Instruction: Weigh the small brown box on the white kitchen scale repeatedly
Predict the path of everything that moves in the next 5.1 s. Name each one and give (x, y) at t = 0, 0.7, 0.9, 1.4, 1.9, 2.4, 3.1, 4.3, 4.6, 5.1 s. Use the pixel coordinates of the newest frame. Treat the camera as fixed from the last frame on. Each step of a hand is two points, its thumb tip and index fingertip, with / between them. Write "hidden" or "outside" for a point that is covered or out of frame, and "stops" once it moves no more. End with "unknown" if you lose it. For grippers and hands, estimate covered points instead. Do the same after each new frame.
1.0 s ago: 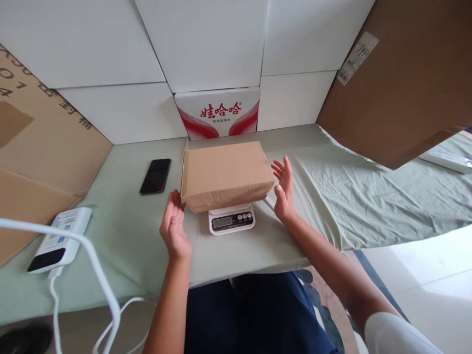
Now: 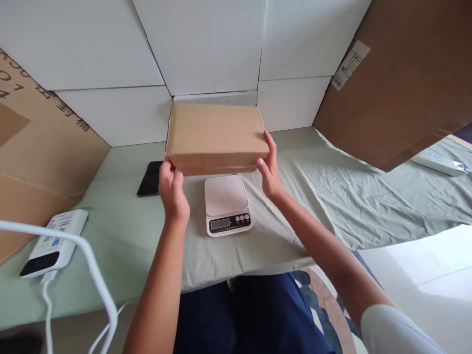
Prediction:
small brown cardboard box: (217, 138) (220, 153) (221, 153) (221, 153) (220, 153) (219, 145) (223, 180) (223, 179) (223, 179) (227, 161)
left hand: (183, 173)/(183, 162) (194, 167)/(195, 161) (179, 166)/(178, 158) (187, 166)/(187, 158) (193, 166)/(195, 161) (190, 169)/(191, 159) (185, 221)/(181, 199) (177, 219)/(177, 197) (182, 218)/(182, 198) (177, 204)/(178, 183)
right hand: (258, 163)/(262, 133) (245, 155)/(248, 137) (253, 152)/(260, 136) (254, 152)/(258, 138) (246, 156)/(249, 140) (247, 160)/(253, 137) (262, 193)/(264, 166) (272, 186)/(269, 162) (266, 190)/(263, 164) (273, 173)/(275, 143)

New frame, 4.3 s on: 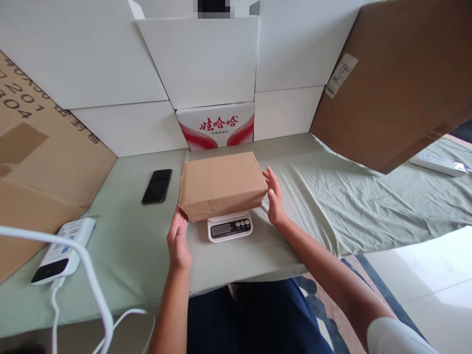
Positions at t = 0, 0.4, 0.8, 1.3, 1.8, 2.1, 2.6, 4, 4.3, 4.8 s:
small brown cardboard box: (222, 185) (222, 185) (225, 168) (216, 158) (220, 161) (220, 161) (220, 161) (220, 161) (218, 153) (225, 184)
left hand: (179, 224)/(179, 203) (183, 223)/(183, 204) (179, 210)/(180, 190) (192, 176)/(192, 167) (182, 174)/(186, 168) (164, 176)/(172, 167) (166, 176)/(175, 167) (182, 172)/(192, 169) (181, 174)/(187, 167) (184, 225)/(189, 204)
right hand: (269, 190)/(266, 167) (264, 194)/(261, 169) (269, 178)/(270, 149) (242, 163)/(246, 146) (248, 159)/(255, 144) (255, 158)/(264, 145) (253, 158)/(259, 146) (246, 163)/(248, 148) (245, 165)/(251, 144) (261, 201)/(264, 173)

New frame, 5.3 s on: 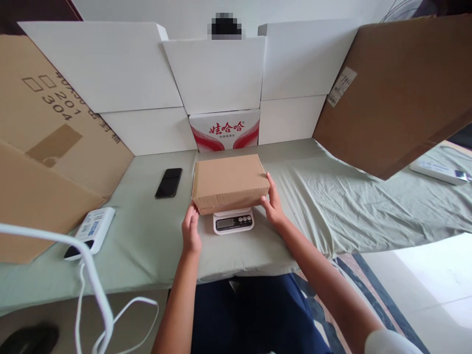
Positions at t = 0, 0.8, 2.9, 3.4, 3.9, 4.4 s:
small brown cardboard box: (230, 184) (226, 162) stops
left hand: (193, 214)/(195, 198) (186, 214)/(190, 196) (167, 174)/(170, 165) (172, 172)/(176, 164) (173, 172)/(180, 164) (175, 171)/(184, 164)
right hand: (261, 198)/(265, 173) (269, 191)/(269, 171) unknown

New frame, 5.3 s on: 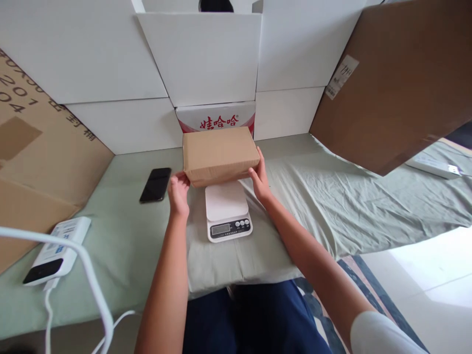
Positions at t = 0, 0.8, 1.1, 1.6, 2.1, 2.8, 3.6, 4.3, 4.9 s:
small brown cardboard box: (221, 155) (223, 186) (224, 186) (224, 186) (224, 186) (224, 185) (218, 159) stops
left hand: (170, 180)/(185, 175) (171, 227)/(186, 206) (161, 227)/(178, 200) (161, 226)/(178, 200) (165, 227)/(181, 201) (172, 227)/(186, 204) (183, 172)/(191, 168) (164, 172)/(174, 165) (167, 171)/(178, 165)
right hand: (250, 170)/(257, 147) (258, 203)/(264, 176) (271, 198)/(281, 172) (277, 191)/(283, 170) (274, 190)/(274, 172) (269, 196)/(265, 174) (244, 165)/(248, 147) (265, 160)/(273, 150) (264, 160)/(268, 150)

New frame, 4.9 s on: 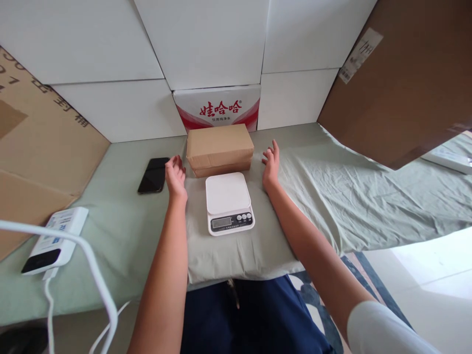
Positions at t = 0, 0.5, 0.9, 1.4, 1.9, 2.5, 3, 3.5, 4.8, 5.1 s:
small brown cardboard box: (220, 149) (220, 149) (220, 149) (220, 149) (220, 149) (220, 150) (220, 150) (220, 150) (228, 175) (228, 177)
left hand: (165, 161)/(176, 154) (166, 160)/(179, 155) (169, 161)/(183, 155) (168, 160)/(183, 155) (171, 160)/(184, 155) (183, 161)/(190, 157) (195, 167)/(193, 158) (198, 170)/(194, 157) (193, 209)/(188, 192) (194, 208)/(187, 190)
right hand: (269, 150)/(273, 139) (268, 150)/(270, 140) (267, 150)/(268, 142) (266, 150)/(266, 142) (265, 149)/(260, 144) (247, 158)/(247, 145) (244, 163)/(246, 144) (244, 162)/(246, 143) (258, 202)/(274, 167) (256, 199)/(270, 167)

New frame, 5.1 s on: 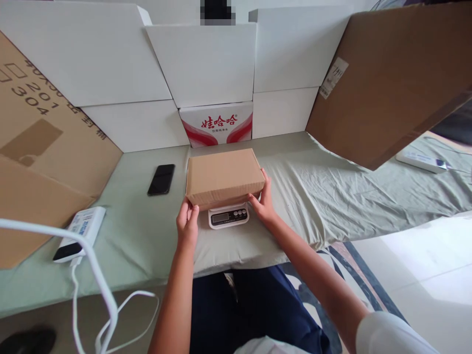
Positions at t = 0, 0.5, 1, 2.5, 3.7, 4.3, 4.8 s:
small brown cardboard box: (225, 178) (223, 178) (223, 179) (221, 173) (219, 156) stops
left hand: (197, 204)/(190, 190) (196, 205)/(192, 192) (196, 205)/(193, 193) (173, 201)/(188, 187) (167, 166)/(179, 156) (176, 164)/(191, 158) (177, 165)/(192, 158)
right hand: (248, 195)/(260, 169) (248, 195)/(258, 169) (253, 193)/(259, 169) (259, 181)/(259, 159) (256, 154)/(263, 143) (248, 158)/(249, 145) (245, 159)/(245, 145)

